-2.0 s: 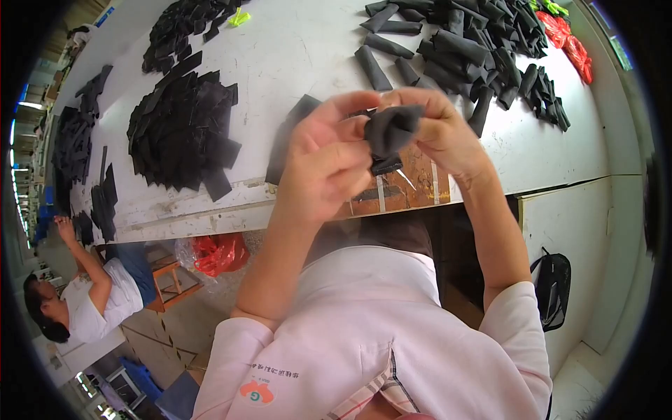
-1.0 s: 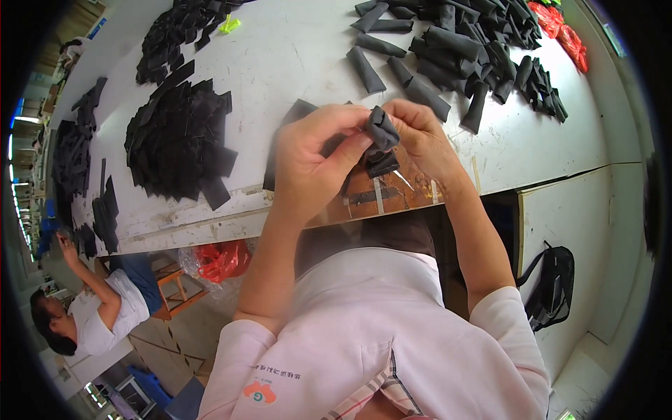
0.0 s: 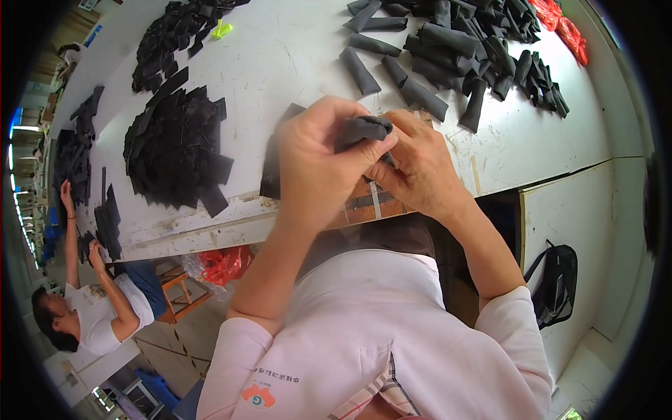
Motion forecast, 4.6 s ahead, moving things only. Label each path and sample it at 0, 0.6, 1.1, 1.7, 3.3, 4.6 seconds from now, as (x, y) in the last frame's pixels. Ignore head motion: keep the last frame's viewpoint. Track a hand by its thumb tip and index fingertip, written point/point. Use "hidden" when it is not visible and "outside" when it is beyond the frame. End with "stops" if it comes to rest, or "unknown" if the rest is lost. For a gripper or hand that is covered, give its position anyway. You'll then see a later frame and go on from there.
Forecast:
black fabric sleeve: (363, 130) (364, 142) (369, 139) (337, 155) hidden hidden
black fabric sleeve: hidden hidden hidden hidden (409, 209) (365, 198)
left hand: (390, 140)/(373, 121) (377, 141)/(371, 131) (381, 139)/(374, 128) (309, 145)/(305, 135) (375, 170)/(390, 172) (361, 204)/(356, 199)
right hand: (363, 155)/(378, 146) (358, 165)/(372, 153) (356, 165)/(367, 159) (364, 177)/(384, 167) (412, 197)/(402, 153) (365, 215)/(373, 198)

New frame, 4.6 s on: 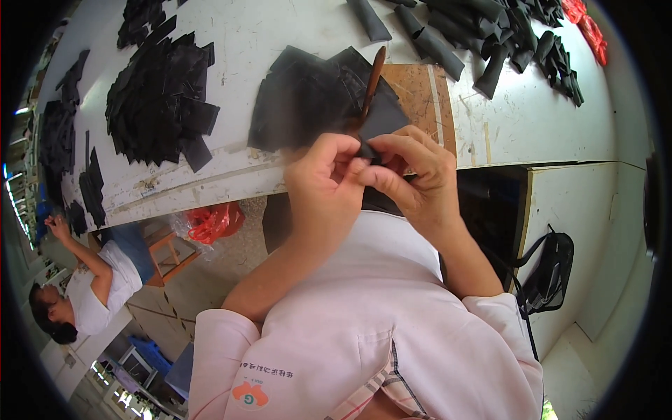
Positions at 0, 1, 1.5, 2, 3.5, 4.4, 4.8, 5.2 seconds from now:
black fabric sleeve: (369, 151) (354, 152) (368, 159) (343, 66) (389, 84) (349, 84) outside hidden
left hand: (363, 158)/(357, 152) (340, 158)/(336, 139) (361, 161)/(357, 134) (292, 51)/(343, 15) (395, 103)/(392, 87) (295, 67)/(316, 57) (313, 99)/(322, 96) (372, 150)/(374, 150)
right hand: (368, 171)/(378, 152) (364, 151)/(367, 164) (383, 144)/(386, 149) (377, 38)/(388, 79) (371, 120)/(381, 124) (368, 110)/(383, 112) (399, 21)/(403, 35) (359, 73)/(377, 69)

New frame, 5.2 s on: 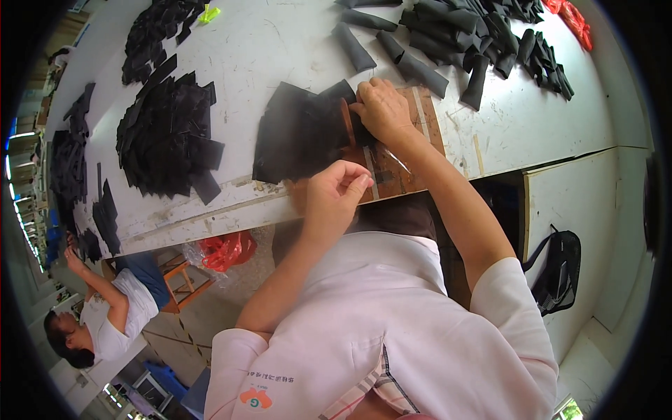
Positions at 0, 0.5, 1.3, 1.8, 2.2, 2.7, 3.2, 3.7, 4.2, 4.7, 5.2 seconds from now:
black fabric sleeve: (362, 124) (412, 148) (399, 171) (375, 174) (365, 159) (359, 157) (355, 158) (345, 247) (361, 168) (358, 116) (328, 128)
left hand: (365, 176)/(367, 176) (368, 166)/(376, 160) (376, 174)/(382, 172) (376, 179)/(371, 180) (350, 161)/(343, 155) (347, 159)/(345, 159) (347, 159)/(344, 149) (324, 274)/(373, 212) (337, 142)/(329, 136) (325, 113)/(345, 85) (294, 128)/(337, 94)
right hand: (349, 103)/(365, 97) (413, 154)/(413, 146) (425, 176)/(408, 160) (377, 187)/(378, 163) (380, 157)/(376, 151) (375, 160)/(371, 156) (370, 161)/(371, 165) (361, 201)/(361, 207) (367, 125)/(373, 135) (355, 89)/(361, 114) (348, 104)/(357, 129)

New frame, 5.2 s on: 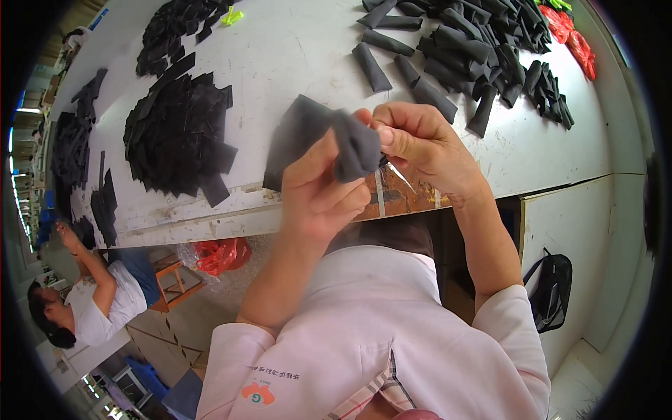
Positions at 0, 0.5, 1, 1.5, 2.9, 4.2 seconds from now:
black fabric sleeve: (356, 146) (382, 147) (374, 134) (389, 150) hidden hidden
left hand: (326, 142)/(367, 115) (379, 147)/(382, 129) (402, 147)/(398, 128) (382, 138)/(394, 123) (297, 111)/(291, 110) (318, 191)/(329, 181)
right hand: (378, 126)/(380, 150) (401, 123)/(395, 122) (368, 172)/(379, 159) (369, 163)/(384, 155) (419, 167)/(406, 192) (361, 223)/(371, 213)

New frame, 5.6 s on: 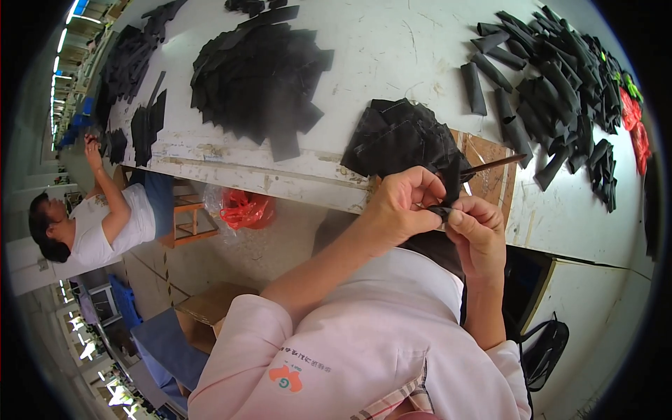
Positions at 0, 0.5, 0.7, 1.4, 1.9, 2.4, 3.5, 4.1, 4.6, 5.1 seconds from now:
black fabric sleeve: (440, 213) (458, 230) (452, 253) (449, 219) (475, 222) (486, 149) (470, 150) (493, 170) (538, 120) hidden
left hand: (437, 213)/(440, 193) (438, 233)/(449, 206) (428, 266)/(460, 224) (437, 218)/(443, 172) (470, 223)/(479, 199) (472, 128)/(492, 125) (480, 160)/(480, 143) (509, 155)/(514, 142) (448, 167)/(441, 159) (423, 220)/(424, 220)
right hand: (452, 214)/(455, 214) (475, 229)/(467, 230) (456, 251)/(459, 252) (466, 211)/(459, 221) (490, 201)/(487, 208) (507, 138)/(497, 165) (459, 181)/(475, 176) (466, 174)/(479, 180) (532, 164)/(509, 179) (453, 194)/(446, 204)

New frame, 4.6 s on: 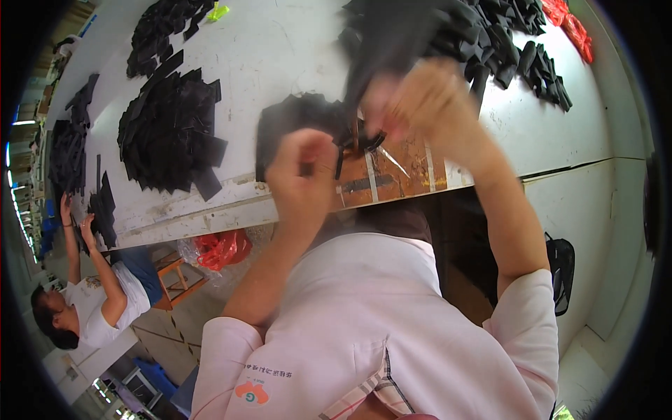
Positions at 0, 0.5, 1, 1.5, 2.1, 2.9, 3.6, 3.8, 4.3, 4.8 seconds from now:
black fabric sleeve: hidden (336, 176) (366, 182) (363, 184) (362, 184) (347, 183) (359, 204) (360, 177) (362, 142) (348, 109)
left hand: (332, 145)/(324, 140) (347, 202)/(344, 202) (341, 211)/(332, 200) (340, 185)/(348, 193) (344, 194)/(349, 193) (337, 186)/(330, 170) (344, 222)/(367, 171) (364, 182)/(359, 157) (350, 141)/(338, 124) (312, 84)/(350, 62)
right hand: (384, 103)/(385, 130) (358, 167)/(364, 178) (353, 189)/(361, 181) (382, 190)/(376, 175) (381, 190)/(374, 174) (357, 180)/(357, 173) (373, 174)/(374, 178) (370, 167)/(379, 170) (365, 132)/(384, 138) (364, 81)/(373, 114)

